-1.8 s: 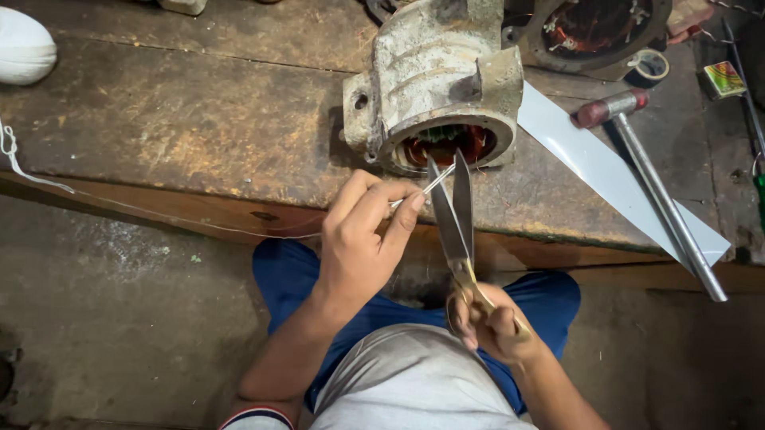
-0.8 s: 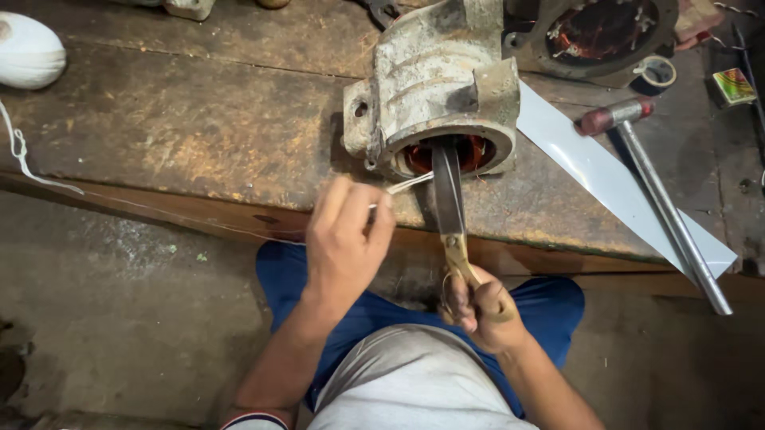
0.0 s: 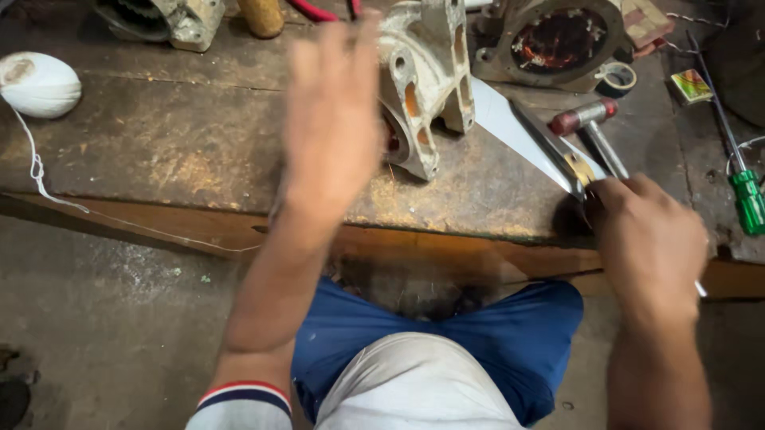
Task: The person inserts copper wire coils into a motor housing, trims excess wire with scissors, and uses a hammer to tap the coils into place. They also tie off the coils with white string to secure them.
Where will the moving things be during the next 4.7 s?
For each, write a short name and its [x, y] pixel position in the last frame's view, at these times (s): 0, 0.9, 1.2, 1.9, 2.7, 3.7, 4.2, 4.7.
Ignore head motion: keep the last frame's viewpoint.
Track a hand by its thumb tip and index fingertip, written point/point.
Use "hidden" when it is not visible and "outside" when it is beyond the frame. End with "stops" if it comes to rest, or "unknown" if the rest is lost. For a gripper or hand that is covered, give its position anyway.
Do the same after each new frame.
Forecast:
grey cast motor housing with copper coils: [416, 86] [398, 131] [418, 117] [396, 117] [402, 120] [396, 114] [408, 115] [405, 120]
large brass-handled scissors: [571, 161] [521, 130] [547, 135] stops
white string: [197, 241] [205, 210] [204, 185] [190, 221] [191, 231] [203, 232] [213, 224] [256, 258]
left hand: [348, 84]/[358, 12] [441, 77]/[418, 70] [417, 81]/[394, 96] [350, 206]/[350, 197] [376, 200]/[379, 181] [381, 195]/[393, 163] [339, 227]/[382, 192] [438, 335]/[454, 309]
right hand: [602, 208]/[601, 193] [510, 146]/[520, 146] [500, 162]/[522, 165] [403, 213]/[398, 180] [407, 208]/[404, 182] [416, 210]/[410, 189] [500, 223]/[492, 198] [442, 329]/[428, 310]

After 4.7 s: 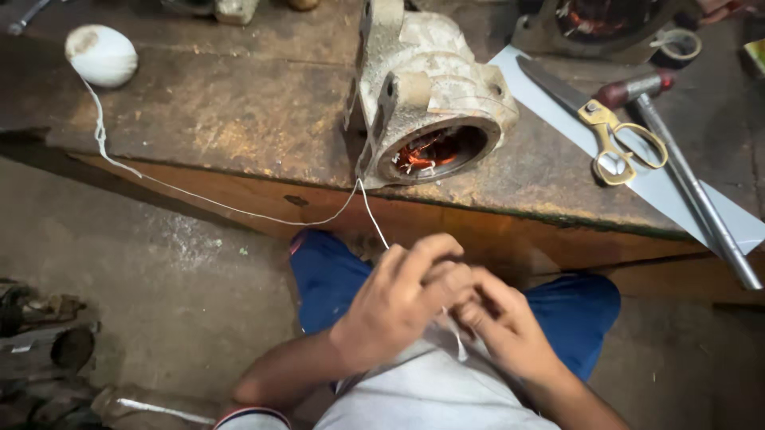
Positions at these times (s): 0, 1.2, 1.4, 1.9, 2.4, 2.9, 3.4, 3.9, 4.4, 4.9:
white string: [281, 222] [282, 199] [292, 194] [276, 196] [279, 195] [281, 194] [280, 207] [280, 208] [270, 200] [273, 195]
left hand: [449, 306]/[465, 281] [427, 163]/[428, 158] [425, 182]/[422, 176] [400, 167]/[401, 160] [401, 176]/[404, 174] [398, 224]/[408, 227] [429, 247]/[423, 235] [427, 191]/[424, 176] [408, 185]/[404, 163] [399, 177]/[407, 162]
right hand: [458, 304]/[446, 285] [450, 263]/[446, 258] [466, 189]/[472, 178] [452, 161]/[440, 144] [455, 175]/[444, 149] [419, 272]/[413, 254] [442, 230]/[430, 215] [441, 245]/[432, 236] [448, 162]/[436, 144] [450, 162]/[439, 146]

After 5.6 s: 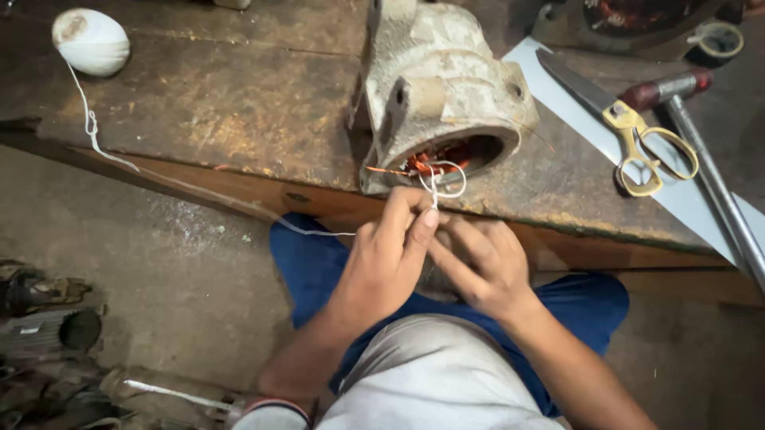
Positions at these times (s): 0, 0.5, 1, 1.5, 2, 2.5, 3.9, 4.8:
large brass-handled scissors: [619, 115] [619, 115] [619, 115] [619, 115] [619, 115] [619, 115] [619, 115] [626, 225]
white string: [287, 225] [291, 209] [287, 221] [268, 251] [266, 220] [274, 205] [271, 248] [269, 218]
left hand: [429, 213]/[424, 203] [439, 217]/[444, 201] [434, 214]/[432, 205] [423, 248]/[425, 230] [435, 209]/[429, 207] [437, 208]/[432, 198] [427, 218]/[429, 203] [411, 220]/[407, 206]
right hand: [443, 232]/[431, 229] [443, 262]/[445, 257] [423, 281]/[420, 271] [442, 243]/[434, 225] [460, 209]/[476, 211] [458, 214]/[482, 192] [459, 249]/[454, 247] [599, 304]/[605, 285]

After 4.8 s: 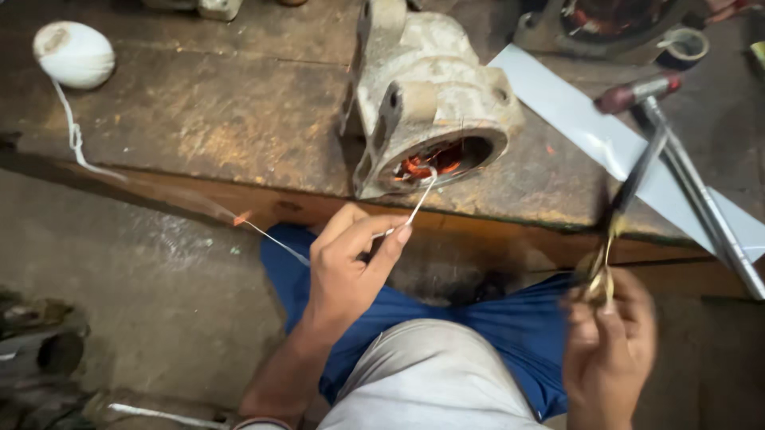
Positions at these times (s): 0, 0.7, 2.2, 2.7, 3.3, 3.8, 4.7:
grey cast motor housing with copper coils: [430, 102] [430, 102] [430, 102] [440, 114] [441, 114] [442, 107] [440, 108]
large brass-handled scissors: [614, 227] [450, 267] outside [761, 146] stops
red-tipped hammer with metal handle: [686, 171] [686, 171] [686, 149] [504, 253] [480, 230] [507, 230] [487, 236]
white string: [263, 234] [270, 246] [156, 206] stops
left hand: [404, 229]/[400, 215] [429, 228]/[423, 227] [391, 207]/[358, 124] [430, 187]/[370, 124] [417, 184]/[373, 128] [418, 185]/[372, 131] [409, 195]/[367, 136]
right hand: [592, 305]/[597, 285] [482, 306]/[449, 315] [681, 181]/[702, 156] [526, 285]/[530, 245] [499, 270]/[494, 228] [482, 248]/[492, 213] [464, 257]/[478, 219]

